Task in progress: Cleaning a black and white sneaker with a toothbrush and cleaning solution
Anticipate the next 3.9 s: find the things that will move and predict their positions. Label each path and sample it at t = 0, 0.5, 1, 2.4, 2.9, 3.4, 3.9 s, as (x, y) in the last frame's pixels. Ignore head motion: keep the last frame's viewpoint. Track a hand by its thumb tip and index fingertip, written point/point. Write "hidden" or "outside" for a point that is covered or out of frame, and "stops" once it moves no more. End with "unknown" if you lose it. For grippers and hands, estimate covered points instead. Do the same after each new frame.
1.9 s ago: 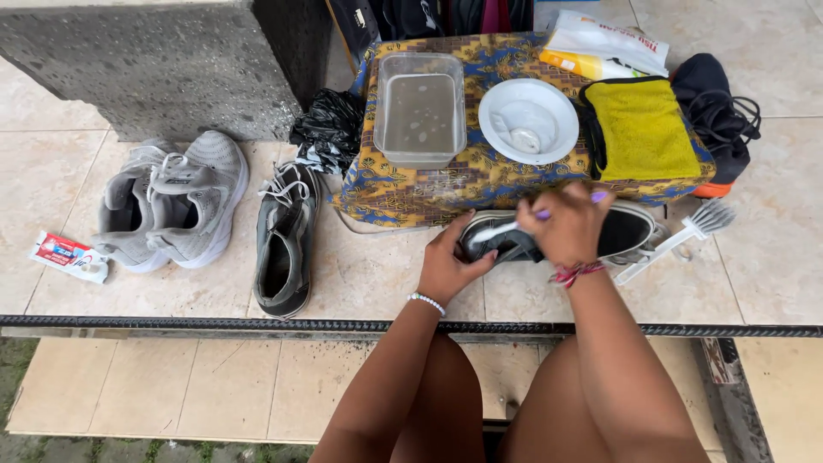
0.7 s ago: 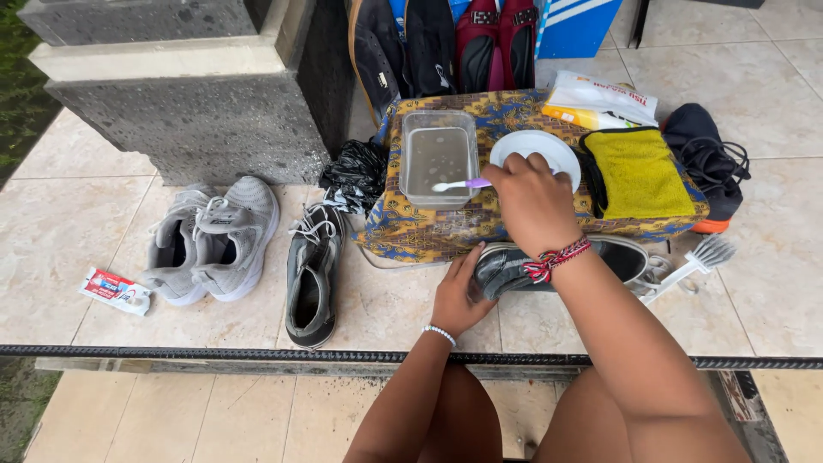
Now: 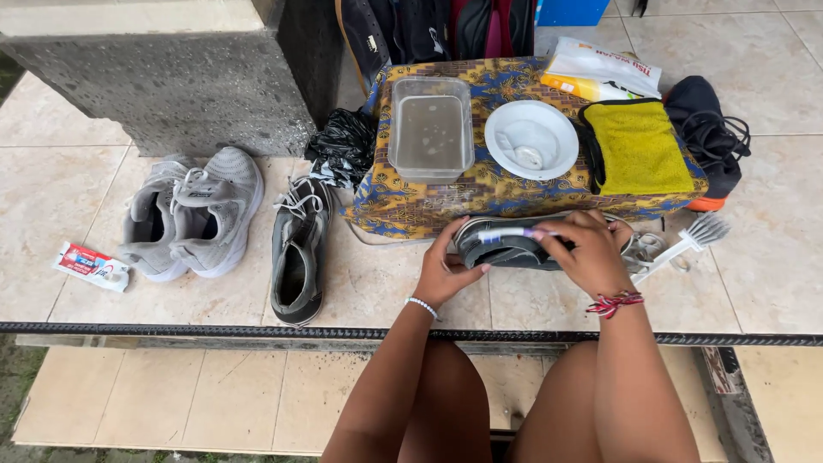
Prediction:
purple and white toothbrush: (530, 233) (526, 240) (522, 234) (518, 249) (537, 232) (514, 252) (548, 233)
right hand: (540, 240)/(537, 231) (529, 247)/(533, 238) (521, 239)/(528, 236) (513, 255)/(524, 250) (536, 233)/(549, 235) (511, 260)/(524, 256) (544, 238)/(559, 236)

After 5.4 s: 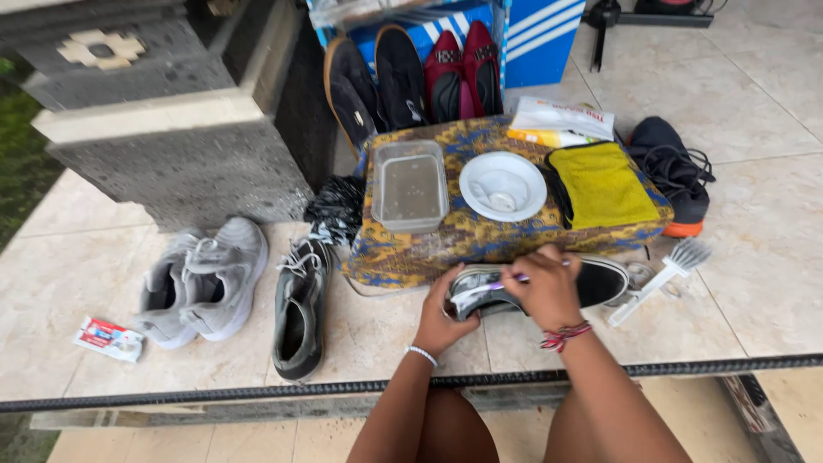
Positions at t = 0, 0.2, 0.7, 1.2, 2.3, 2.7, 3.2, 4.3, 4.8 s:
purple and white toothbrush: (509, 282) (517, 274) (510, 276) (502, 276) (507, 280) (529, 266) (509, 292) (525, 271) (505, 285)
left hand: (478, 318)/(465, 265) (477, 315)/(464, 264) (460, 313)/(436, 284) (458, 316)/(470, 303) (447, 296)/(471, 284) (457, 295)/(479, 283) (484, 298)/(492, 292) (490, 294)/(506, 302) (490, 301)/(498, 307)
right hand: (502, 271)/(515, 279) (513, 261)/(526, 271) (511, 261)/(521, 274) (504, 261)/(517, 273) (504, 261)/(517, 274) (533, 249)/(544, 261) (489, 283)/(510, 288) (501, 256)/(528, 270) (478, 274)/(506, 284)

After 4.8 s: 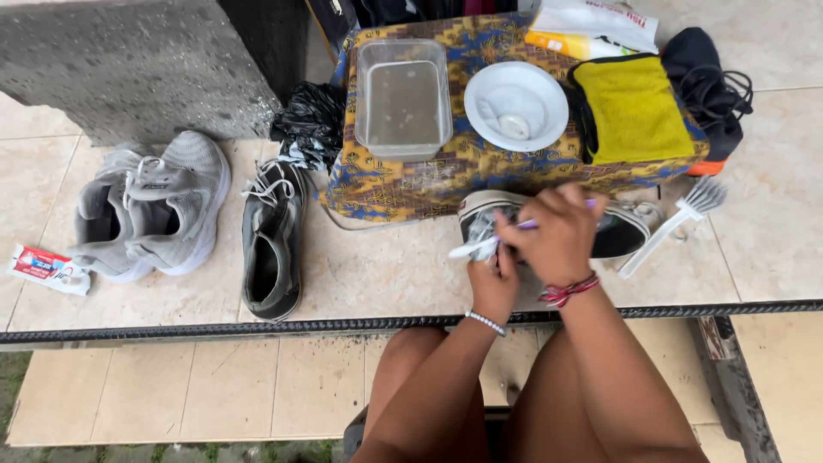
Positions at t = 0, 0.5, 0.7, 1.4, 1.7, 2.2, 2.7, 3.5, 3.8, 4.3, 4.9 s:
black and white sneaker without laces: (553, 229) (550, 230) (546, 227) (540, 222) (545, 225) (554, 224) (549, 230) (537, 229) (533, 228) (534, 222) (523, 252)
purple and white toothbrush: (522, 226) (559, 200) (554, 205) (563, 200) (553, 205) (539, 216) (559, 207) (572, 205) (569, 208) (550, 212) (492, 132)
left hand: (500, 244)/(507, 249) (502, 238)/(519, 258) (495, 235)/(515, 259) (484, 236)/(500, 230) (494, 239)/(508, 235) (502, 241)/(510, 252) (500, 246)/(512, 248) (473, 244)/(490, 240) (470, 240)/(481, 241) (457, 235)/(473, 232) (447, 228)/(471, 240)
right hand: (490, 212)/(523, 225) (531, 176)/(562, 200) (534, 183)/(561, 205) (543, 178)/(567, 197) (535, 182)/(556, 204) (512, 197)/(542, 212) (552, 183)/(574, 205) (557, 183)/(580, 206) (552, 184)/(574, 204) (549, 188)/(561, 206) (514, 149)/(502, 130)

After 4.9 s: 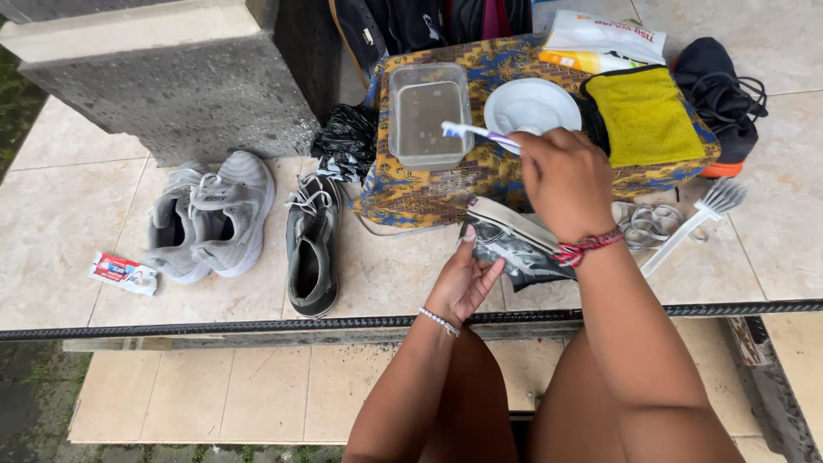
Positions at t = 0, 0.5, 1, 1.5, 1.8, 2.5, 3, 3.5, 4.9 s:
black and white sneaker without laces: (538, 251) (532, 245) (532, 230) (536, 225) (534, 229) (531, 229) (548, 236) (545, 240) (544, 244)
purple and white toothbrush: (504, 141) (471, 147) (534, 219) (524, 230) (524, 228) (517, 228) (506, 227) (541, 218) (528, 230)
left hand: (467, 230)/(489, 242) (437, 236)/(487, 239) (474, 216)/(506, 220) (493, 226)/(509, 243) (485, 226)/(506, 227) (485, 227)/(515, 238) (495, 231)/(516, 258) (495, 225)/(518, 229) (491, 228)/(512, 232)
right hand: (524, 156)/(513, 140) (483, 158)/(468, 146) (564, 237)/(547, 216) (552, 247)/(539, 244) (551, 237)/(541, 241) (543, 243)/(534, 243) (527, 240)/(520, 242) (564, 231)/(557, 227) (547, 242)/(539, 234)

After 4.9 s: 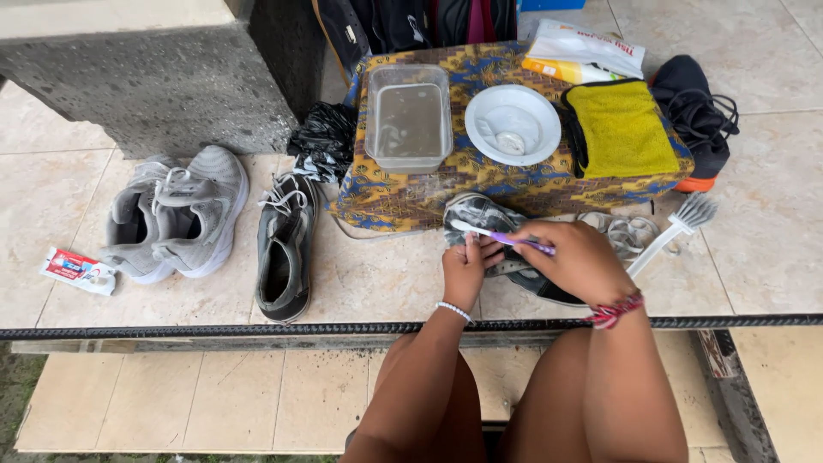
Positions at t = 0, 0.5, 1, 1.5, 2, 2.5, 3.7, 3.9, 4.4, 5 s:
purple and white toothbrush: (504, 238) (494, 235) (505, 242) (483, 242) (499, 230) (500, 233) (522, 239) (488, 232) (501, 238) (504, 243)
left hand: (469, 234)/(490, 239) (470, 237)/(494, 242) (470, 235)/(486, 243) (468, 237)/(477, 248) (470, 229)/(481, 246) (471, 231)/(482, 245) (471, 231)/(472, 242) (470, 232)/(473, 239) (473, 234)/(478, 241) (473, 241)/(478, 250)
right hand: (523, 250)/(515, 242) (514, 248)/(507, 242) (523, 253)/(513, 245) (503, 257)/(485, 245) (517, 248)/(501, 238) (520, 245)/(508, 240) (542, 252)/(528, 242) (506, 246)/(496, 239) (520, 251)/(509, 244) (524, 253)/(511, 246)

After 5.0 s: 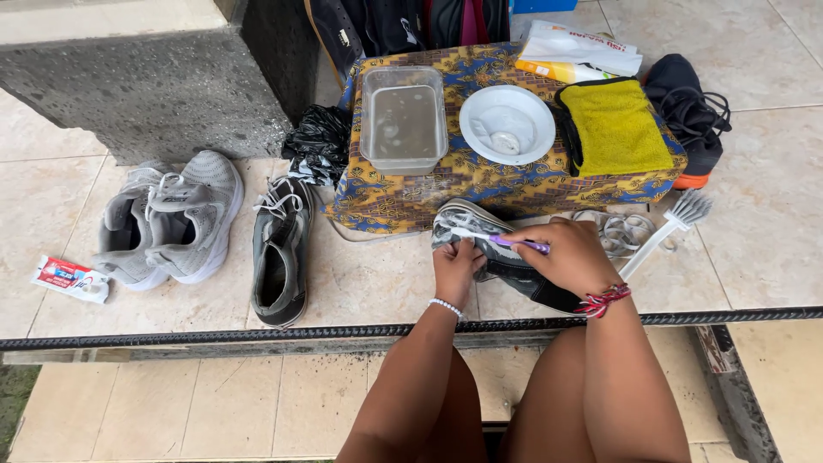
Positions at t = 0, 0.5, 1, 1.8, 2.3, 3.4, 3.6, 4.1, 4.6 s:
black and white sneaker without laces: (514, 256) (518, 254) (520, 252) (516, 256) (519, 256) (537, 235) (534, 237) (495, 246) (499, 243)
purple and white toothbrush: (500, 240) (477, 239) (472, 245) (497, 244) (498, 237) (573, 197) (599, 199) (574, 227) (516, 233)
left hand: (470, 240)/(475, 249) (482, 242)/(482, 245) (478, 242)/(479, 243) (486, 240)/(487, 236) (484, 240)/(485, 244) (490, 164)/(510, 180) (516, 143)/(531, 169) (509, 185)/(509, 205) (468, 191)/(478, 195)
right hand: (520, 251)/(508, 244) (494, 252)/(482, 244) (489, 256)/(473, 249) (517, 258)/(499, 247) (514, 255)/(500, 241) (585, 221)/(578, 196) (609, 223)/(596, 196) (588, 245)/(570, 216) (540, 249)/(512, 220)

